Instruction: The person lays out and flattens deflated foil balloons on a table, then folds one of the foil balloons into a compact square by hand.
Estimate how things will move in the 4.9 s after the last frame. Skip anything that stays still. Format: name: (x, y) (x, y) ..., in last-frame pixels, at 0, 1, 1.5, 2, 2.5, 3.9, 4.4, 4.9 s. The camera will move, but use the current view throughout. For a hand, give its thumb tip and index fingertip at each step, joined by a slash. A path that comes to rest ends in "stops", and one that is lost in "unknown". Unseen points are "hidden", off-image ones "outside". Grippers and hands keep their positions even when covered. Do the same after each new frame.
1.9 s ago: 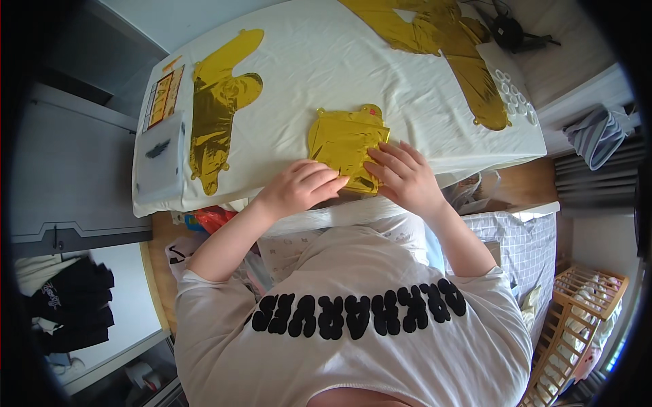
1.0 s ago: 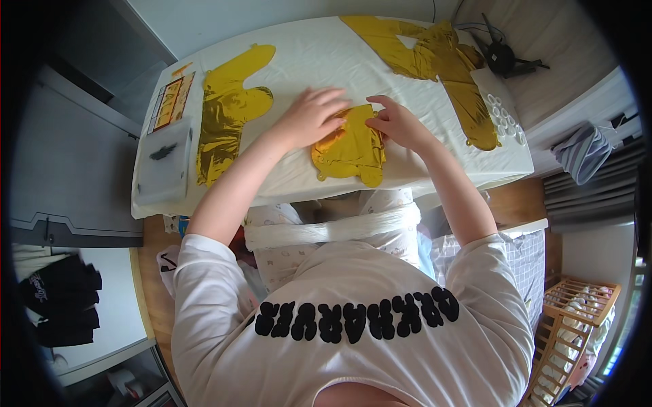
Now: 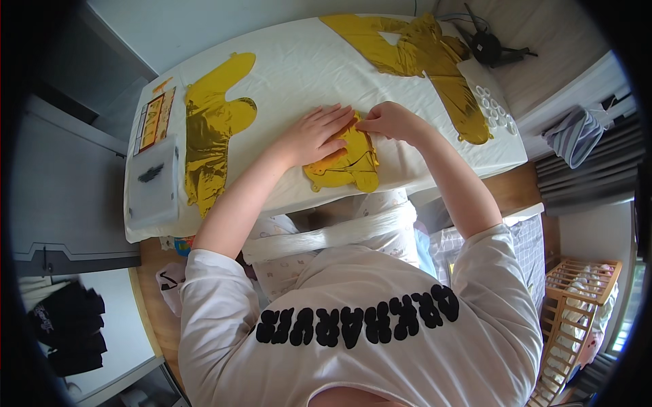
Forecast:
folded gold foil balloon: (347, 156) (348, 157) (344, 161) (343, 162) (343, 161) (336, 147) (340, 149) (347, 152)
right hand: (358, 128)/(370, 132) (358, 126)/(364, 119) (368, 140)/(359, 132) (375, 145)/(364, 139) (372, 148)/(366, 141) (349, 135)/(357, 130) (347, 133)/(355, 130) (348, 128)/(353, 126)

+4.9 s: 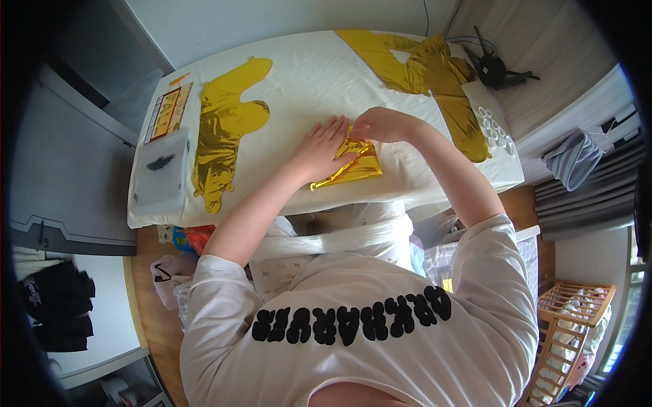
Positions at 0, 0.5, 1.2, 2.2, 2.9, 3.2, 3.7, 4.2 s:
right hand: (355, 138)/(359, 137) (365, 154)/(354, 139) (363, 153)/(347, 137) (362, 174)/(361, 152) (367, 167)/(364, 149) (384, 185)/(371, 171) (369, 190)/(364, 178) (367, 172)/(369, 169)

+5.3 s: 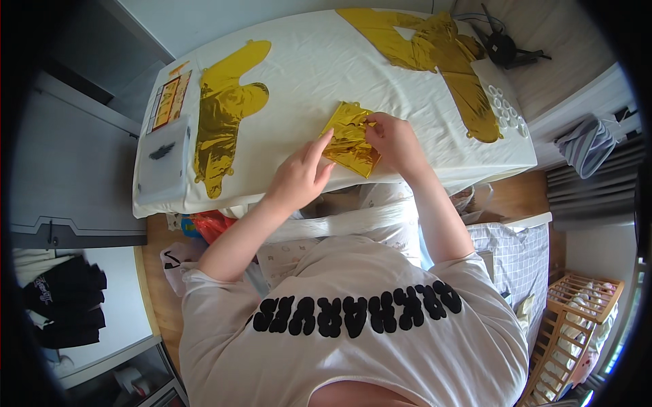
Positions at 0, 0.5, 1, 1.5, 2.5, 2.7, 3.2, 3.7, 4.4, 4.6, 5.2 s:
folded gold foil balloon: (354, 138) (350, 138) (349, 137) (350, 137) (361, 135) (360, 138) (361, 138) (364, 153) (363, 151) (363, 152) (347, 147)
left hand: (329, 165)/(329, 131) (350, 188)/(342, 155) (352, 184)/(341, 153) (349, 182)/(340, 154) (342, 149)/(348, 135) (354, 140)/(372, 118) unknown
right hand: (368, 130)/(368, 118) (369, 128)/(366, 117) (372, 144)/(374, 119) (371, 138)/(374, 122) (363, 164)/(366, 140) (365, 161)/(364, 140) (365, 168)/(364, 142) (380, 186)/(363, 165) (376, 182)/(366, 165) (375, 179)/(366, 165) (353, 172)/(347, 159)

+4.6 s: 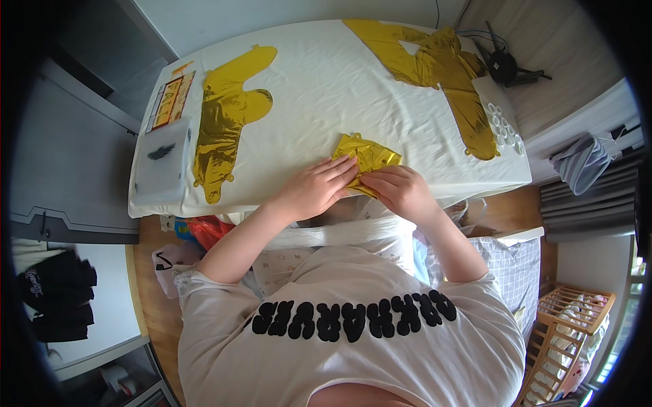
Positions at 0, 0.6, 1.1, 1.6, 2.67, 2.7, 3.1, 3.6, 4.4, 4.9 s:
folded gold foil balloon: (364, 166) (349, 160) (341, 154) (335, 154) (333, 155) (333, 155) (335, 155) stops
left hand: (349, 195)/(354, 169) (335, 188)/(342, 142) (326, 165)/(340, 134) (331, 172)/(339, 131) (332, 157)/(340, 132) (333, 161)/(342, 134) (331, 162)/(341, 136) (332, 164)/(344, 138) (334, 176)/(347, 144) (340, 191)/(352, 158)
right hand: (374, 193)/(366, 179) (353, 185)/(347, 172) (325, 191)/(331, 168) (359, 146)/(363, 137) (355, 150)/(353, 144) (354, 150)/(353, 144) (362, 158)/(362, 142) (357, 175)/(356, 158) (361, 181)/(357, 159) (379, 167)/(371, 151)

